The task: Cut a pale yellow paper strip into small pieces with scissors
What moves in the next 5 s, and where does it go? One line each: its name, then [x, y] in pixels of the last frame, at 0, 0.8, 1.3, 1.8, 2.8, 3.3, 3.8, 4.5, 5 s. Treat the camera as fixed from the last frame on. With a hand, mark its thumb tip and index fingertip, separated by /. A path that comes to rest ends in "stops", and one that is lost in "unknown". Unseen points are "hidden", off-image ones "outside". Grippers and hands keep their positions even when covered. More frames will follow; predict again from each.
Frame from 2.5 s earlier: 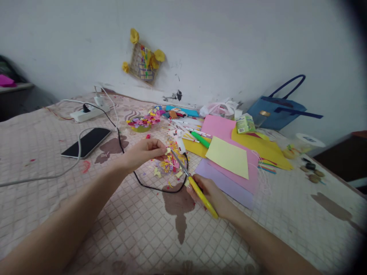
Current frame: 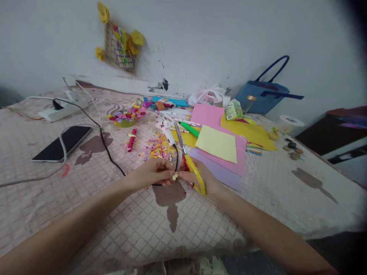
yellow and red handled scissors: [186, 156] [187, 154] [188, 153] [189, 152] [192, 151] [190, 152] [189, 152] stops
short pale yellow paper strip: [168, 166] [168, 166] hidden hidden [178, 164] [178, 171] [178, 173] stops
left hand: [178, 176]/[174, 177] [149, 155]/[149, 156] [169, 166]/[168, 168] [168, 168]/[168, 169] [177, 166]/[177, 169] [181, 166]/[177, 172] [181, 169]/[177, 176] [181, 172]/[175, 177] [181, 175]/[176, 179]
right hand: [176, 175]/[182, 169] [187, 156]/[182, 169] [188, 154]/[181, 167] [189, 154]/[182, 165] [179, 164]/[185, 162] [180, 167]/[185, 164] [178, 168]/[185, 164] [177, 168]/[184, 166] [176, 170]/[183, 166]

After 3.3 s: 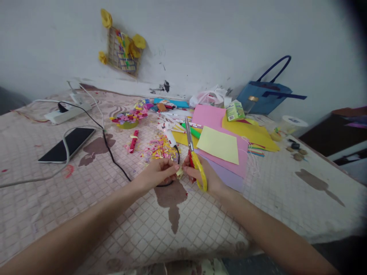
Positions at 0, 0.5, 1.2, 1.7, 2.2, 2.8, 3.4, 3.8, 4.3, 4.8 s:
yellow and red handled scissors: [192, 153] [190, 153] [189, 154] [189, 154] [190, 152] [190, 154] [191, 152] [187, 159] hidden hidden
short pale yellow paper strip: [179, 172] [179, 174] [179, 175] [180, 175] [180, 174] [178, 175] [178, 169] [169, 151] [159, 141] [159, 142]
left hand: [182, 167]/[179, 174] [182, 170]/[178, 177] [182, 173]/[177, 178] [182, 176]/[177, 180] [182, 172]/[177, 178] [181, 171]/[177, 176] [179, 168]/[176, 172] [167, 153]/[165, 155] [159, 144]/[157, 146] [159, 145]/[158, 147]
right hand: [181, 169]/[186, 165] [180, 169]/[186, 166] [179, 169]/[185, 167] [177, 171]/[185, 167] [179, 167]/[185, 166] [179, 171]/[186, 166] [180, 166]/[186, 166] [182, 166]/[182, 172] unknown

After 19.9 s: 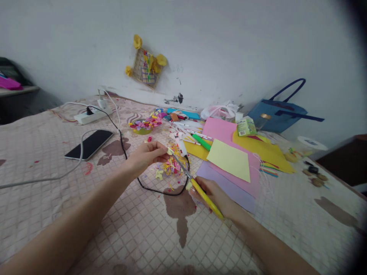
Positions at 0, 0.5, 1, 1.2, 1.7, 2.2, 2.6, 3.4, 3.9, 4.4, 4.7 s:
left hand: [169, 149]/[166, 152] [170, 150]/[167, 153] [171, 152]/[168, 154] [171, 152]/[167, 154] [171, 154]/[168, 155] stops

